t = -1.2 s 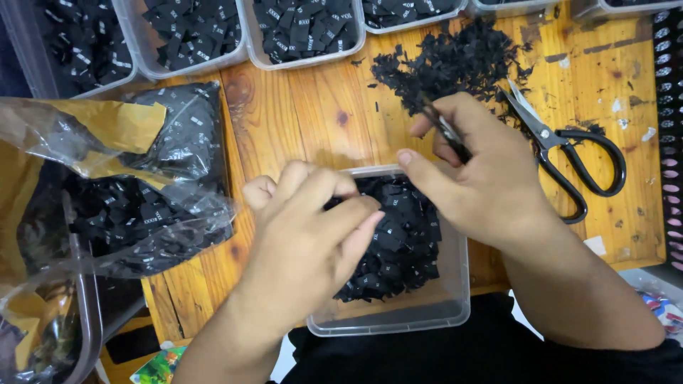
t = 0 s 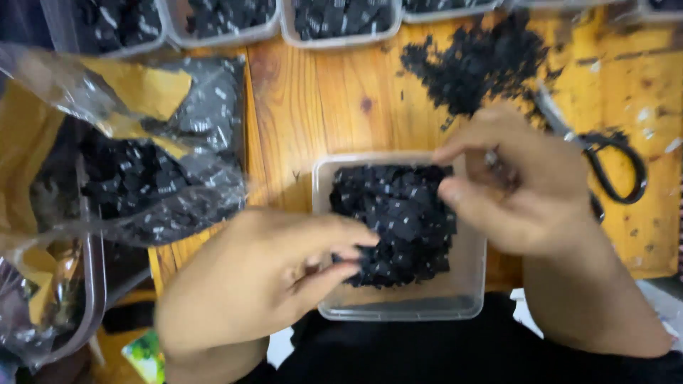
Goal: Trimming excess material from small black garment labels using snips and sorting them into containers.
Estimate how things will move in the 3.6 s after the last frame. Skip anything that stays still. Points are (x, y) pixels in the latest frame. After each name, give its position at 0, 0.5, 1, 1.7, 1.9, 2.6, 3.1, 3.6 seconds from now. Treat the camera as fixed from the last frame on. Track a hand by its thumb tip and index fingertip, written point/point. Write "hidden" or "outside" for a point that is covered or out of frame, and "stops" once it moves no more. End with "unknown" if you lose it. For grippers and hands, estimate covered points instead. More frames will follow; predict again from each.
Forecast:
small dark thread snips: (495, 163) (497, 162) (504, 175) (503, 149) (495, 178) (491, 177) (505, 179) (477, 191)
small black garment label: hidden hidden (386, 210) (396, 183) (413, 194) (417, 190) (417, 167) (402, 200)
left hand: (358, 267)/(371, 237) (360, 215)/(360, 216) (389, 215)/(389, 210) (385, 199)/(377, 162) (398, 207)/(393, 175) (396, 210)/(417, 206) (395, 213)/(432, 192) (395, 204)/(401, 197)
right hand: (449, 183)/(440, 163) (440, 173)/(437, 155) (442, 186)/(440, 161) (444, 162)/(437, 145) (432, 194)/(428, 180) (429, 191)/(429, 181) (432, 188)/(429, 168) (414, 198)/(418, 194)

